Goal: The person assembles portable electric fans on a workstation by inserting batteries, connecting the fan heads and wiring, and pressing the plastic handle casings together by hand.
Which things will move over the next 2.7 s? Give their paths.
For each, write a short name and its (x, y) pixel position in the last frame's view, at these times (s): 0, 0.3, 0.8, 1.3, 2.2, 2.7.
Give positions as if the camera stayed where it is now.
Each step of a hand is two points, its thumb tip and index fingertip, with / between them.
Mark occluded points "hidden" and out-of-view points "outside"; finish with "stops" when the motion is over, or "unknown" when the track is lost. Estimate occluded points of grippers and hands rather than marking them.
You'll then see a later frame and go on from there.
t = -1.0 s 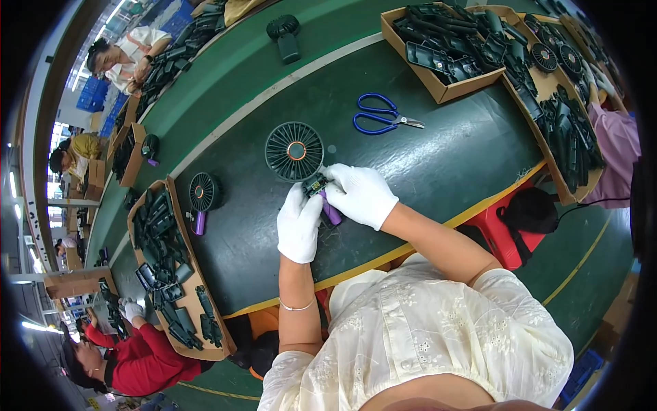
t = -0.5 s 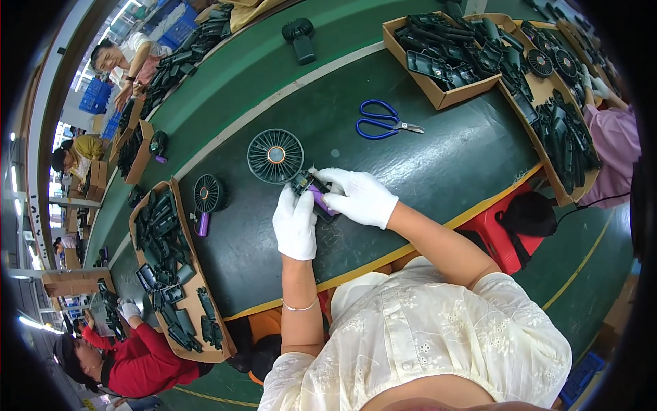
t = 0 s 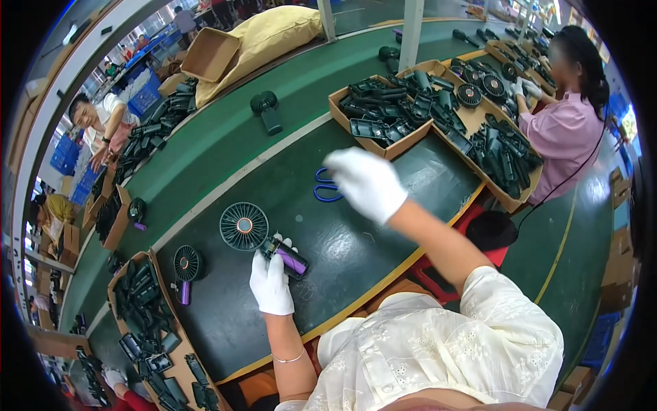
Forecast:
dark green handheld fan with purple battery: (257, 235) (264, 228) (258, 231) (259, 229) (264, 249) (265, 257)
dark green plastic handle cover: hidden (362, 118) (326, 227) (290, 246) (299, 265) (300, 271)
left hand: (278, 256)/(271, 238) (283, 250)/(280, 231) (277, 251)/(274, 234) (281, 252)/(270, 237) (282, 264)/(280, 244) (280, 269)/(280, 249)
right hand: (339, 178)/(332, 164) (369, 131)/(357, 104) (341, 233)/(329, 215) (298, 258)/(286, 232) (296, 282)/(295, 267) (300, 289)/(290, 267)

